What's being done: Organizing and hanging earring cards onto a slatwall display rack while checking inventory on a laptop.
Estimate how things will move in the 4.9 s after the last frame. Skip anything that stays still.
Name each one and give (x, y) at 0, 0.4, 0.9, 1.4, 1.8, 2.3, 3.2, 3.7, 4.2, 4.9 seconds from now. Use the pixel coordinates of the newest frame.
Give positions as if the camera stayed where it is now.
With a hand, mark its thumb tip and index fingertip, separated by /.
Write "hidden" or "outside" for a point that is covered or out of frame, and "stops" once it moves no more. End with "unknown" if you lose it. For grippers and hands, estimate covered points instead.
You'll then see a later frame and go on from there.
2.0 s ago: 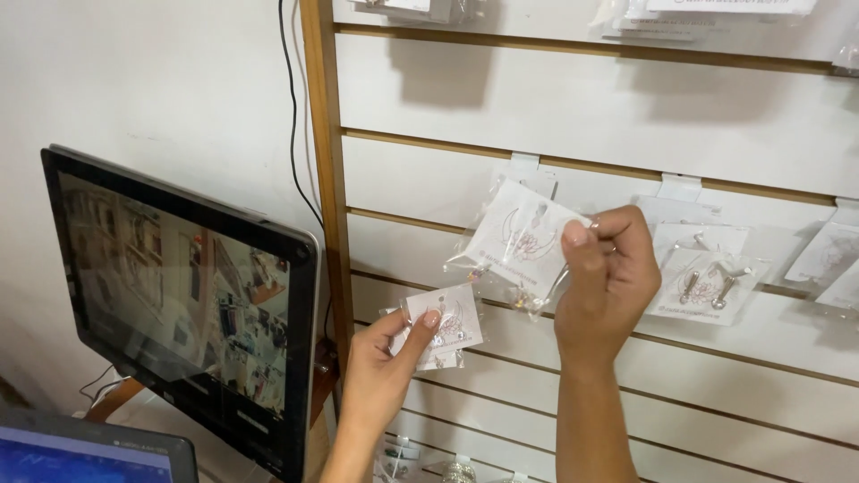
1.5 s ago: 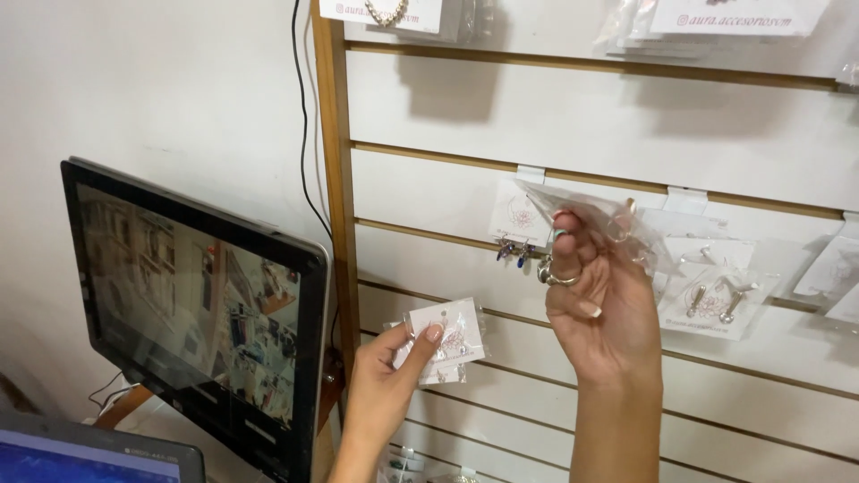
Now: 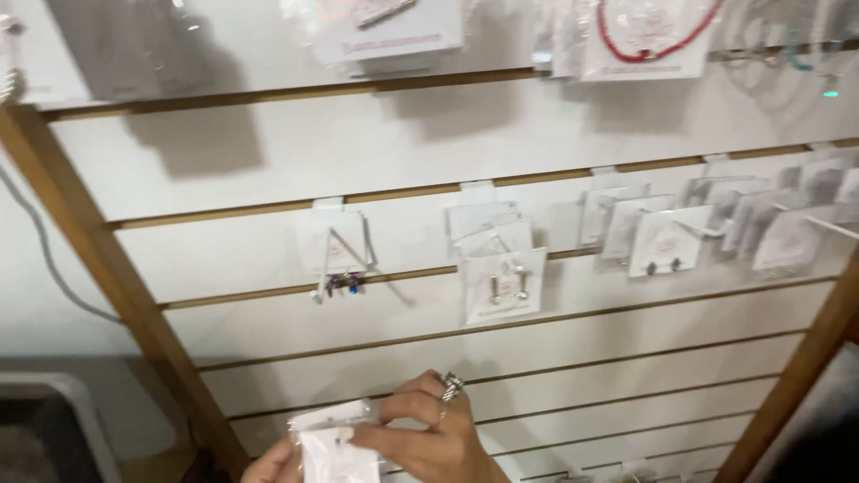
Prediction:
bagged card with amber earrings: (338, 456) (343, 464) (311, 455) (312, 448) (311, 446) (313, 445) (320, 428) (323, 429) (321, 429) hidden
card with blue drop earrings: (331, 246) (331, 246) (331, 246) (331, 246) (335, 254) (337, 253) (345, 312) (349, 316) (341, 301) (321, 395)
left hand: (310, 450)/(318, 430) (334, 445)/(343, 453) (297, 436)/(317, 439) (298, 426)/(323, 417) (298, 425)/(323, 415) (298, 424)/(321, 415) (307, 411)/(326, 417) (310, 410)/(330, 408) (306, 412)/(325, 412) (278, 413)/(321, 404)
right hand: (368, 435)/(351, 431) (387, 363)/(378, 349) (341, 225)/(353, 226) (356, 240)/(352, 224) (345, 263)/(357, 260) (325, 275)/(369, 261) (371, 298)/(367, 322) (379, 298)/(359, 330) (376, 298)/(357, 335) (338, 388)/(373, 416)

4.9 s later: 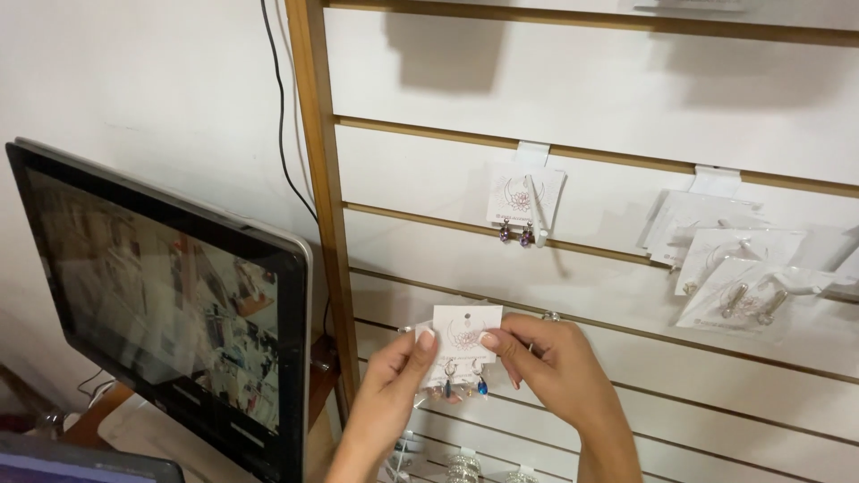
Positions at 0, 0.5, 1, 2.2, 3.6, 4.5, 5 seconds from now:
card with blue drop earrings: (466, 334) (452, 339) (448, 341) (450, 344) (436, 327) (435, 315) (431, 321)
card with purple heart earrings: (523, 197) (523, 197) (518, 202) (526, 266) (451, 357) (452, 347) (449, 353)
card with small lavender earrings: hidden hidden hidden (522, 191) (519, 194) (539, 270) (583, 299)
left hand: (431, 336)/(460, 342) (442, 345)/(451, 350) (438, 347)/(449, 347) (439, 348)/(453, 345) (424, 350)/(439, 342) (424, 342)/(441, 334) (419, 349)/(437, 343)
right hand: (486, 334)/(511, 373) (576, 219)/(573, 209) (553, 189)/(558, 212) (582, 251)/(581, 299) (558, 186)/(562, 209) (580, 244)/(573, 268) (607, 239)/(616, 274)

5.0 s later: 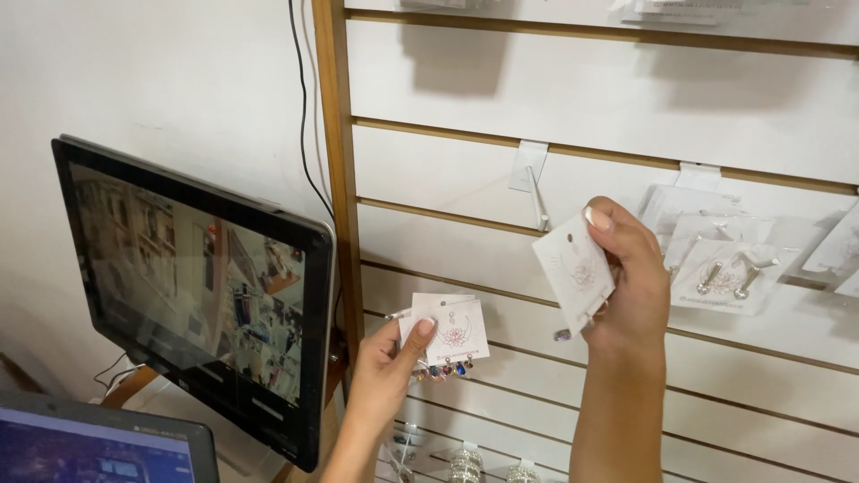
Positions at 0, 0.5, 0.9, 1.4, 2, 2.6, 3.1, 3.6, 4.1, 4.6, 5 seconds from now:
bagged card with amber earrings: hidden hidden hidden hidden hidden (462, 333) (465, 339) (536, 339) (544, 347) (537, 352) (538, 358)
card with blue drop earrings: (438, 303) (442, 314) (446, 322) (444, 316) (436, 322) (505, 312) (482, 336) (549, 334) (559, 342) (554, 347) (554, 352)
card with purple heart earrings: (454, 331) (462, 335) (503, 324) (553, 265) (487, 314) (531, 316) (514, 333) (571, 329) (584, 340) (579, 343) (580, 349)
card with small lavender earrings: (574, 272) (528, 378) (559, 375) (599, 320) (512, 376) (522, 390) (530, 401) (587, 392) (603, 400) (599, 406) (601, 409)
bagged card with silver crystal earrings: hidden hidden hidden hidden hidden (444, 299) (453, 309) (460, 316) (547, 253) (556, 251) (538, 319)
bagged white earring card: hidden hidden hidden hidden hidden hidden hidden hidden hidden (512, 254) (530, 278)
left hand: (427, 326)/(443, 323) (438, 330)/(448, 333) (435, 322)/(448, 322) (430, 318)/(442, 330) (436, 320)/(435, 306) (438, 311)/(449, 325) (452, 315)/(460, 313) (441, 304)/(458, 321) (537, 216)/(502, 272) (560, 209)/(520, 270) (528, 304)/(530, 311)
right hand: (595, 219)/(603, 251) (498, 313)/(486, 311) (530, 303)/(530, 323) (598, 227)/(599, 265) (514, 294)/(514, 317) (529, 310)/(521, 310) (511, 329)/(505, 323) (574, 320)/(561, 324) (584, 331)/(579, 344) (579, 340)/(578, 351) (580, 343)/(570, 351)

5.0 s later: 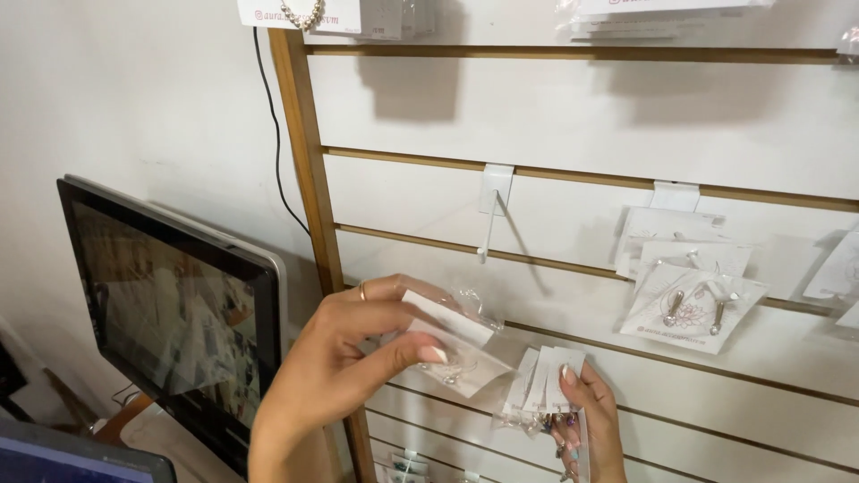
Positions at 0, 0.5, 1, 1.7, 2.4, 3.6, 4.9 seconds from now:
bagged card with amber earrings: (519, 386) (507, 406) (476, 367) hidden hidden hidden hidden
card with blue drop earrings: (537, 381) (524, 402) (500, 375) hidden hidden hidden hidden
card with purple heart earrings: (564, 378) (553, 391) (543, 388) (528, 423) (576, 417) (510, 437) (527, 430)
card with small lavender earrings: (584, 445) (576, 449) (539, 459) (538, 479) (587, 476) hidden hidden
bagged card with silver crystal earrings: (456, 360) (456, 382) (406, 375) (508, 407) (526, 407) (471, 436) (487, 428)
bagged white earring card: (450, 315) (463, 356) (404, 358) (502, 378) (455, 363) (486, 379) (495, 215)
left hand: (441, 344)/(453, 350) (415, 402)/(429, 391) (399, 397)/(390, 385) (469, 414)/(482, 392) (448, 367)/(443, 358) (469, 374)/(462, 360) (478, 199)/(464, 225)
right hand: (564, 372)/(554, 380) (555, 383)/(545, 391) (539, 380)/(544, 381) (523, 415)/(536, 400) (579, 409)/(593, 408) (508, 427)/(521, 427) (523, 423)/(533, 424)

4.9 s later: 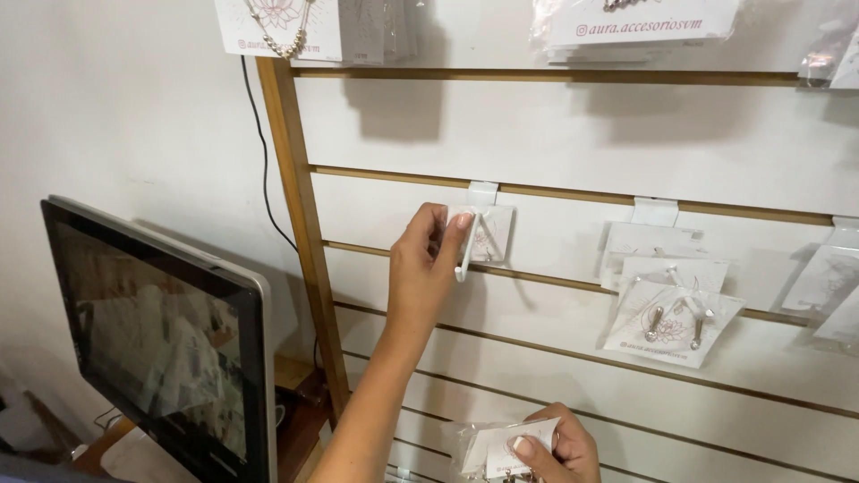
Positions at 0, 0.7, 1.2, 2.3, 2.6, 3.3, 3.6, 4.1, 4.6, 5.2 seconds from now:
bagged card with amber earrings: hidden hidden hidden (482, 439) (484, 438) (491, 441) (495, 442) (499, 444) (490, 443) (481, 420)
card with purple heart earrings: (519, 448) (535, 418) (532, 428) (531, 430) (530, 429) (539, 434) (544, 437) (548, 439) (538, 437) (535, 422)
bagged card with silver crystal earrings: (479, 447) (472, 413) (494, 387) (438, 343) (462, 303) (476, 253) (470, 251) (471, 252) (470, 245) (476, 239)
bagged white earring card: (481, 233) (473, 216) stops
left hand: (463, 217)/(450, 243) (454, 395)/(462, 426) (470, 405)/(450, 349) (410, 321)/(403, 346) (436, 265)/(409, 305) (454, 239)/(449, 265) (417, 214)/(424, 191) (454, 215)/(439, 201) (465, 251)/(456, 268) (479, 413)/(488, 398)
right hand: (515, 441)/(525, 442) (536, 406)/(535, 414) (533, 414)/(532, 411) (532, 419)/(536, 423) (530, 419)/(539, 421) (542, 423)/(547, 422) (546, 423)/(552, 418) (551, 428)/(557, 425) (541, 430)/(547, 414) (538, 414)/(534, 420)

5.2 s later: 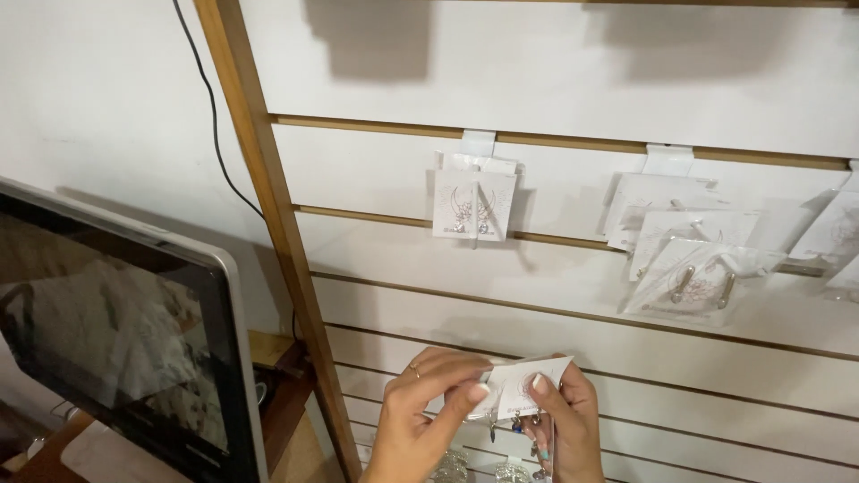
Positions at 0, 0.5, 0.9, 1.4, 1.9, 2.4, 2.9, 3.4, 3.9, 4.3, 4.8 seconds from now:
bagged card with amber earrings: (481, 390) (450, 366) (448, 327) (482, 287) (480, 285) (474, 251) (463, 245) (474, 214) (478, 215) (469, 221) (469, 221)
card with blue drop earrings: hidden (499, 371) (514, 364) (515, 366) (495, 395) (451, 299) (448, 306) (458, 260) (502, 320) (498, 346) (480, 338)
card with purple heart earrings: (532, 385) (534, 371) (544, 367) (546, 366) (531, 387) (507, 292) (498, 291) (507, 263) (540, 323) (545, 348) (548, 348)
card with small lavender earrings: (549, 445) (542, 441) (557, 425) (560, 425) (547, 418) (523, 405) (517, 384) (521, 346) (550, 392) (554, 413) (569, 431)
left hand: (484, 388)/(491, 370) (415, 354)/(430, 369) (399, 293)/(409, 329) (437, 233)/(401, 295) (431, 225)/(401, 273) (444, 223)/(402, 247) (471, 233)/(395, 275) (457, 204)/(423, 255) (458, 217)/(436, 256) (386, 300)/(379, 290) (456, 341)/(451, 348)
right hand: (535, 377)/(529, 383) (534, 366)/(519, 366) (547, 361)/(530, 358) (549, 362)/(534, 364) (534, 378)/(526, 387) (509, 281)/(495, 275) (496, 281)/(485, 282) (509, 251)/(496, 254) (543, 317)/(527, 300) (546, 340)/(530, 340) (570, 356)/(544, 358)

